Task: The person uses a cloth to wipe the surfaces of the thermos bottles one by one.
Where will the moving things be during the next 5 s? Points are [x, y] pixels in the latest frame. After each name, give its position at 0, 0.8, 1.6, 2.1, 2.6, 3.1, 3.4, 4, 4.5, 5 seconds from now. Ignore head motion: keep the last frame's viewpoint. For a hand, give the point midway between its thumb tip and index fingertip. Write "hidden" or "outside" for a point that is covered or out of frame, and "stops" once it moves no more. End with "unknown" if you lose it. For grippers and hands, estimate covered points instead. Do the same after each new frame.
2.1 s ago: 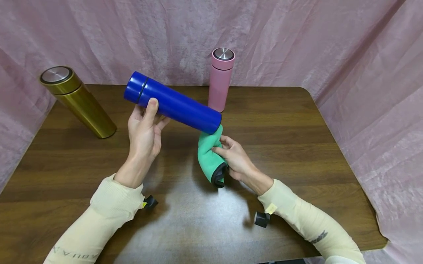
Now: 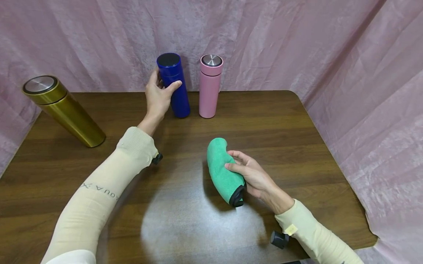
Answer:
gold thermos bottle: [67, 113] [67, 113] [67, 113] [67, 113] [67, 113] [65, 113] [66, 112] [72, 113] [98, 117] [136, 123]
green cloth with black trim: [224, 172] [224, 170] [222, 165] [222, 163] [223, 161] [227, 160] [230, 159] [234, 158] [235, 157] [237, 157]
left hand: [172, 73] [170, 83] [130, 116] [94, 133] [58, 123] [67, 110] [68, 110] [79, 113] [105, 119] [140, 126]
right hand: [223, 160] [224, 157] [222, 152] [222, 149] [224, 148] [227, 147] [231, 147] [235, 146] stops

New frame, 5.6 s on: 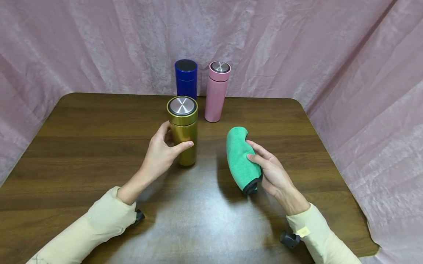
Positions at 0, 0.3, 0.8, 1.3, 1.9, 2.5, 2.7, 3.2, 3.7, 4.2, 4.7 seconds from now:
gold thermos bottle: [184, 131] [194, 137] stops
green cloth with black trim: [242, 160] [242, 160] [246, 155] [245, 150] [228, 133] [221, 123] [226, 128] [224, 136] [212, 124] [222, 117] [230, 131]
left hand: [185, 133] [193, 137] [196, 140] [194, 140] stops
right hand: [243, 148] [244, 147] [248, 142] [246, 136] [228, 117] [219, 109] [224, 114] [221, 120] [209, 109] [218, 104] [225, 115]

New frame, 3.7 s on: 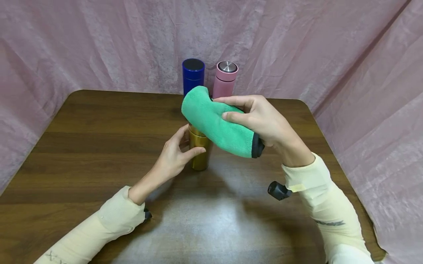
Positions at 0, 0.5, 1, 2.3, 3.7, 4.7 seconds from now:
green cloth with black trim: [219, 125] [230, 117] [237, 132] [224, 110] [228, 136] [225, 102]
right hand: [217, 109] [225, 104] [232, 116] [221, 98] [224, 118] [225, 89]

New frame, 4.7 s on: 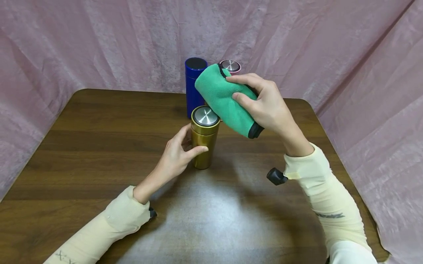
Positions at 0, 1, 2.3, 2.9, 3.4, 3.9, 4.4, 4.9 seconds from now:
green cloth with black trim: [227, 100] [228, 123] [224, 162] [232, 141] [231, 122] [227, 133] [224, 151] [222, 162]
right hand: [228, 88] [225, 113] [217, 145] [225, 125] [229, 114] [225, 124] [219, 138] [216, 146]

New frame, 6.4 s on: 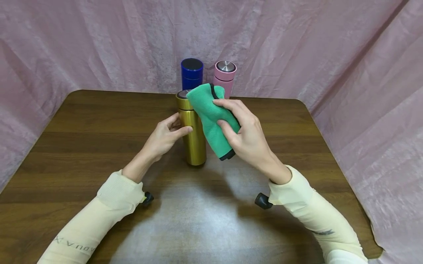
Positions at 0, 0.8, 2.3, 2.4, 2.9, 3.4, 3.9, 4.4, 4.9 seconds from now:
gold thermos bottle: [192, 128] [188, 126] [193, 128] [193, 128] [192, 128] [189, 126] [188, 127] [184, 126] [163, 114]
green cloth with black trim: [215, 120] [207, 139] [223, 151] [223, 146] [219, 120] [208, 142] [211, 162] [216, 174] [224, 170]
left hand: [188, 120] [184, 120] [189, 121] [189, 122] [186, 121] [185, 121] [185, 121] [180, 120] [157, 109]
right hand: [215, 112] [207, 131] [217, 139] [218, 132] [218, 108] [208, 132] [209, 155] [209, 165] [221, 157]

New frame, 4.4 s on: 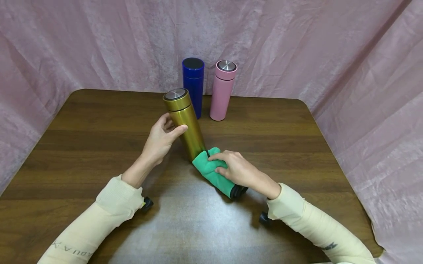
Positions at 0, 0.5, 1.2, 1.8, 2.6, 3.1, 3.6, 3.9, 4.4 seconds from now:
gold thermos bottle: [186, 125] [165, 113] [156, 112] [162, 116] [163, 113] [162, 114] [163, 115] [163, 116] [164, 119]
green cloth with black trim: [217, 173] [225, 169] [214, 160] [215, 140] [206, 157] [201, 162] [205, 154] [209, 147] [219, 135]
left hand: [181, 119] [159, 108] [144, 106] [150, 108] [150, 106] [151, 107] [151, 109] stops
right hand: [210, 164] [222, 156] [219, 150] [220, 132] [209, 146] [206, 153] [209, 149] [213, 140] [222, 127]

